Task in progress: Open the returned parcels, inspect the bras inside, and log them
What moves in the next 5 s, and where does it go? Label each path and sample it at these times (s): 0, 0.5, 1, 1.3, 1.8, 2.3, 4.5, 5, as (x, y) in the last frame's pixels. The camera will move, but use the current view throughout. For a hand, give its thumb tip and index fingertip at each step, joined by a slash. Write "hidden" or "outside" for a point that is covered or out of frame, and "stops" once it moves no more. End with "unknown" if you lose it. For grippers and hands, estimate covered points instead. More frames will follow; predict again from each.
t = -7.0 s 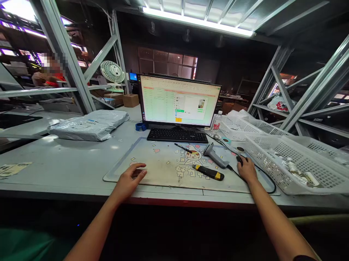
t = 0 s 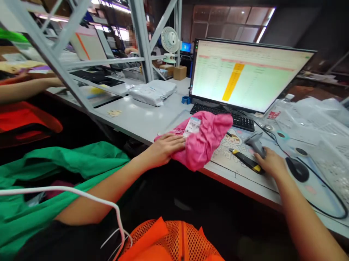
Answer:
pink plastic mailer: (200, 138) (201, 146) (201, 151) (203, 151) (203, 151) (200, 151) (202, 151) (189, 134)
gray barcode scanner: (256, 144) (251, 141) (257, 144) (253, 140) (259, 134) (241, 135) (260, 149) (260, 149)
black and yellow utility knife: (246, 161) (246, 161) (246, 161) (246, 161) (246, 161) (246, 161) (246, 161) (245, 151)
left hand: (172, 154)/(184, 148) (206, 156)/(215, 150) (202, 172)/(216, 165) (208, 158)/(215, 149) (215, 165)/(216, 155) (214, 165)/(215, 154) (187, 171)/(204, 158) (172, 118)/(171, 119)
right hand: (254, 152)/(262, 148) (246, 133)/(249, 129) (209, 135)/(206, 127) (245, 133)/(248, 127) (254, 145)/(258, 145) (244, 146)/(245, 146) unknown

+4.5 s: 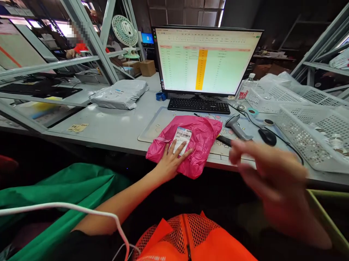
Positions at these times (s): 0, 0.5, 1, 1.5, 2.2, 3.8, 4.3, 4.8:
pink plastic mailer: (187, 144) (167, 133) (175, 138) (169, 140) (170, 139) (171, 166) (180, 215) (203, 216)
tan padded envelope: hidden hidden hidden hidden hidden (175, 147) (206, 248) (163, 177)
black and yellow utility knife: (224, 140) (224, 133) (197, 130) (200, 127) (230, 138) stops
left hand: (177, 167)/(190, 150) (145, 119)/(146, 120) (165, 131)/(167, 130) (159, 131)/(162, 133) (170, 121)/(171, 125) (176, 141)/(171, 135) (193, 248)/(212, 244) (164, 162)/(159, 149)

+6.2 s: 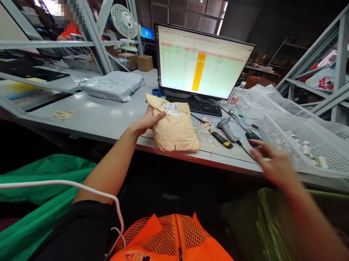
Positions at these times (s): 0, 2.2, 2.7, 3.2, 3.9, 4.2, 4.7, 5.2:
tan padded envelope: (173, 126) (175, 45) (238, 124) outside stops
yellow and white product bag: hidden (178, 136) (176, 129) (177, 108) (174, 142) (177, 143) (178, 147) (169, 139)
gray barcode scanner: (227, 129) (227, 129) (227, 129) (227, 129) (225, 126) (226, 126) (216, 129) (225, 125)
right hand: (251, 152)/(250, 143) (213, 128)/(221, 97) unknown

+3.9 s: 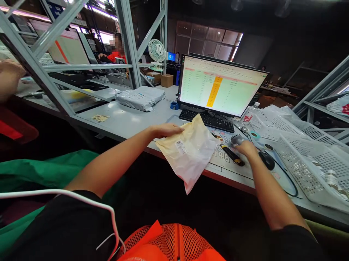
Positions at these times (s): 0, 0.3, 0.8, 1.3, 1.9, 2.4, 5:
yellow and white product bag: (189, 151) (192, 152) (192, 156) (183, 148) (181, 143) (181, 143) hidden
gray barcode scanner: (238, 142) (240, 141) (230, 142) (238, 141) (242, 145) stops
left hand: (186, 131)/(183, 138) (195, 137)/(190, 142) (189, 145)/(187, 145) (182, 144)/(179, 139) (176, 138)/(176, 133) (177, 138)/(176, 135) unknown
right hand: (234, 147)/(239, 146) (239, 158)/(235, 154) (230, 158)/(229, 157) (236, 146)/(240, 146) (234, 126)/(234, 125) (214, 130)/(215, 126) unknown

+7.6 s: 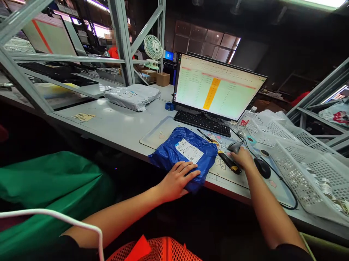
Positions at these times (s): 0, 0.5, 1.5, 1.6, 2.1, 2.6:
gray barcode scanner: (236, 149) (225, 130) (232, 143) (235, 143) stops
left hand: (191, 188)/(199, 172) (169, 164)/(167, 143) (161, 161)/(164, 149) (162, 160)/(163, 150) (161, 159)/(163, 150) (157, 155)/(159, 145)
right hand: (231, 153)/(238, 149) (224, 141)/(229, 142) (231, 143)/(238, 139) (234, 135)/(238, 132) (212, 134)/(216, 133) (210, 134)/(213, 132)

